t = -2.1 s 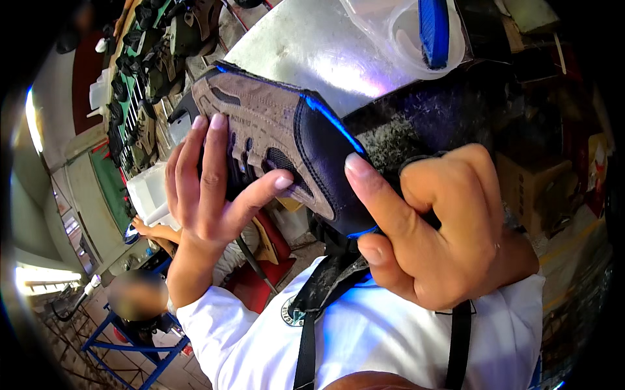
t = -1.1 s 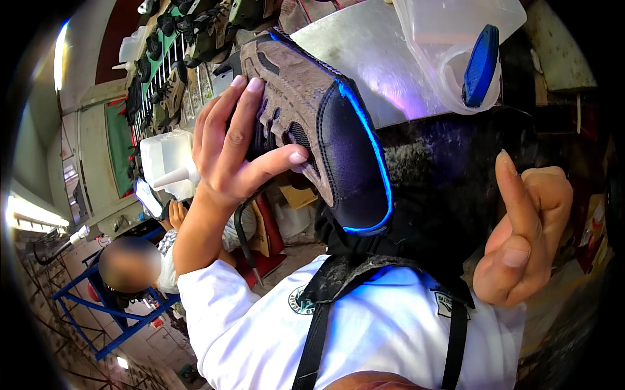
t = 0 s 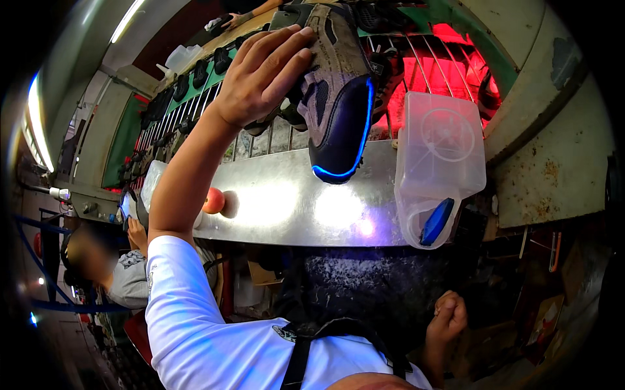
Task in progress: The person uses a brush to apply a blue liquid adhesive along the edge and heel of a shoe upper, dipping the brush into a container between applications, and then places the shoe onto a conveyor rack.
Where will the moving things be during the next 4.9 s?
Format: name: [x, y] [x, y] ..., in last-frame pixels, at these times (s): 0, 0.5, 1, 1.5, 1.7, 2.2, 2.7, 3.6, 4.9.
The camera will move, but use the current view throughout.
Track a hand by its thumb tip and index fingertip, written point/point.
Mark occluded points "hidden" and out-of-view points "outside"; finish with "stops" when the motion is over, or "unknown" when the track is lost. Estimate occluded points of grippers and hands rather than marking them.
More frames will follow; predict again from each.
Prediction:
brown and black hiking shoe upper: [332, 88] [354, 54] [438, 58] [445, 85] [448, 71] [448, 71] [448, 71] hidden hidden
brown and black hiking shoe upper: hidden hidden hidden hidden hidden [275, 100] [291, 91] [271, 170] [299, 254]
teal glue brush: [436, 221] [436, 221] [436, 221] [436, 221] [436, 221] [436, 221] [431, 223] [447, 236] [355, 235]
left hand: [295, 67]/[310, 47] [314, 31]/[341, 9] [428, 39]/[451, 44] [446, 75]/[464, 86] [422, 61]/[449, 67] [268, 76]/[263, 61] [300, 90]/[287, 70] [279, 202]/[253, 145] [305, 270]/[274, 269]
right hand: [448, 299]/[440, 303] [415, 303]/[419, 297] [400, 295]/[401, 292] [396, 295]/[395, 297] [409, 291]/[407, 292] [488, 250]/[492, 226] [443, 234]/[448, 204] [445, 235]/[450, 227] [374, 242]/[355, 231]

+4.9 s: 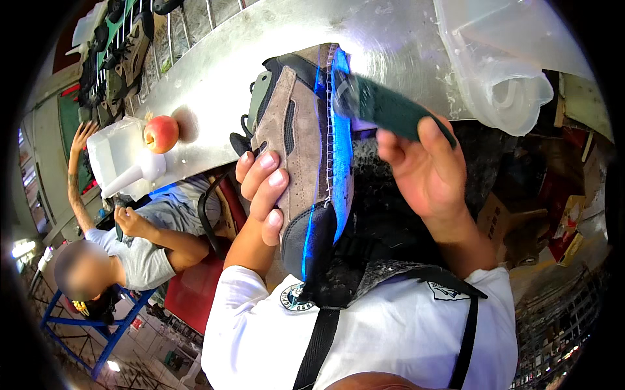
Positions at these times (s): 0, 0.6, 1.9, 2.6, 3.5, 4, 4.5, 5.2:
brown and black hiking shoe upper: [305, 156] [300, 155] [288, 155] [292, 154] [318, 167] [335, 171] [399, 141] [443, 91]
teal glue brush: [395, 111] [407, 109] [388, 100] [394, 196] [419, 276] [435, 317] [511, 334] hidden
left hand: [323, 184]/[273, 213] [329, 188]/[256, 225] [305, 200]/[251, 213] [307, 203]/[269, 214] [323, 185]/[304, 204] [330, 159]/[322, 154] [400, 150]/[401, 74] [392, 135]/[417, 19]
right hand: [432, 123]/[391, 103] [412, 140]/[406, 106] [383, 106]/[382, 75] [392, 208]/[389, 180] [410, 301]/[424, 258] [423, 335]/[444, 302] [482, 352]/[538, 307] unknown

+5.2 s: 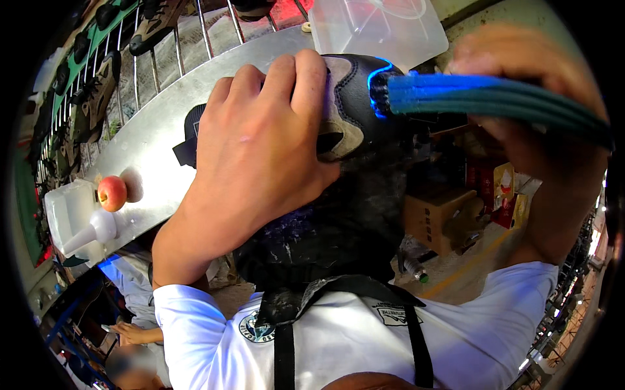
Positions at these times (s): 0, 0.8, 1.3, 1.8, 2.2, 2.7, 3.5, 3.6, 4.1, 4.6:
brown and black hiking shoe upper: [337, 107] [323, 94] [287, 73] [230, 65] [200, 71] [195, 91] [194, 96] [195, 96] [170, 91] [165, 111]
teal glue brush: [488, 100] [455, 45] [429, 20] [355, 37] [298, 69] [281, 90] [282, 120] [286, 109] [429, 113] [404, 113]
left hand: [309, 151]/[312, 63] [303, 146]/[288, 50] [279, 131]/[259, 40] [252, 130]/[225, 54] [228, 147]/[207, 66] [212, 141]/[209, 46] [202, 117]/[208, 41] [201, 115]/[206, 42] [195, 156]/[178, 98] [195, 166]/[146, 115]
right hand: [502, 106]/[476, 64] [470, 87]/[439, 28] [461, 82]/[422, 3] [358, 47]/[341, 19] [299, 86]/[291, 44] [284, 106]/[277, 62] [281, 128]/[274, 100] [282, 121]/[274, 97] [446, 114]/[438, 93] [408, 112]/[402, 101]

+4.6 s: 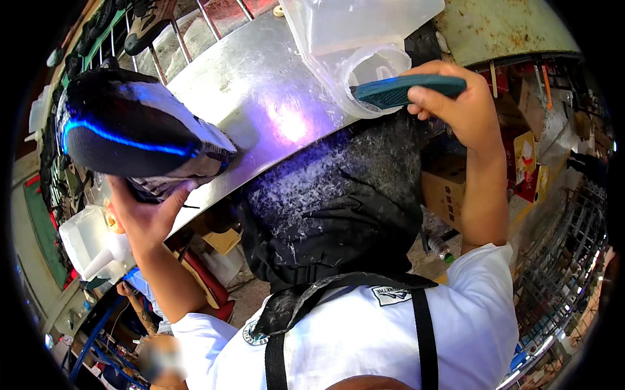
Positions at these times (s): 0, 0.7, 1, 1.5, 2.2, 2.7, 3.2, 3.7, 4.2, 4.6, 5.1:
brown and black hiking shoe upper: [145, 135] [223, 190] [210, 201] [203, 205] [202, 204] [207, 196] [209, 189] [218, 184] [211, 227] [223, 246] [232, 248]
teal glue brush: [408, 91] [303, 132] [339, 141] [327, 188] [335, 224] [346, 229] [354, 202] [386, 149] [352, 127] [348, 161] [327, 235]
left hand: [186, 183]/[127, 144] [189, 210]/[189, 118] [184, 227]/[182, 123] [178, 220]/[171, 120] [166, 193]/[163, 113] [159, 170]/[167, 116] [158, 163]/[183, 135] [164, 178]/[195, 153] [191, 231]/[235, 218] [225, 241]/[264, 244] [247, 237]/[282, 250]
right hand: [413, 90]/[404, 76] [338, 162]/[300, 117] [384, 171]/[340, 106] [346, 203]/[323, 165] [351, 246]/[329, 203] [352, 256]/[341, 204] [374, 237]/[329, 189] [312, 155]/[251, 120] [244, 192]/[202, 180] [294, 207]/[233, 195] [390, 244]/[311, 233]

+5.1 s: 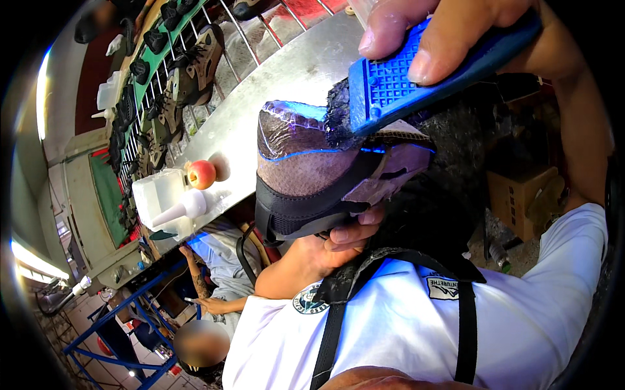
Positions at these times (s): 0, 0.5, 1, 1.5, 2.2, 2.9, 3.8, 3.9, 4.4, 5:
brown and black hiking shoe upper: [332, 171] [331, 165] [224, 84] outside outside outside outside outside outside hidden
brown and black hiking shoe upper: hidden hidden hidden hidden hidden hidden [177, 82] [187, 83] [151, 71] [247, 92]
teal glue brush: [430, 76] [455, 85] [505, 76] [502, 102] [497, 103] [492, 84] [494, 4] [502, 23] [504, 72] [452, 62]
left hand: [342, 174]/[373, 188] [344, 174]/[381, 191] [231, 67]/[227, 52] outside outside outside [169, 74]/[150, 69] [178, 74]/[152, 61] [169, 77]/[132, 72] [292, 99]/[220, 75]
right hand: [466, 94]/[422, 64] [477, 93]/[457, 90] [509, 100]/[513, 71] [506, 122]/[516, 101] [496, 121]/[506, 104] [506, 113]/[499, 75] unknown

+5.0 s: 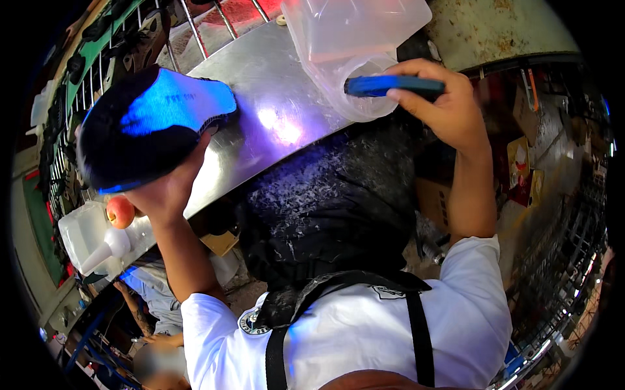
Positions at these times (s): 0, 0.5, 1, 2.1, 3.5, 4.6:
brown and black hiking shoe upper: [154, 127] [163, 159] [230, 194] [225, 193] [227, 194] [235, 198]
teal glue brush: [394, 87] [396, 93] [369, 163] [295, 157] [296, 166] [325, 237]
left hand: [203, 134]/[124, 110] [212, 159]/[133, 115] [220, 216]/[198, 194] [239, 219]/[207, 235] [237, 215]/[211, 228] [228, 195]/[208, 197]
right hand: [392, 95]/[392, 78] [397, 98]/[391, 85] [385, 150]/[364, 142] [296, 168]/[282, 146] [304, 178]/[289, 159] [331, 241]/[318, 218]

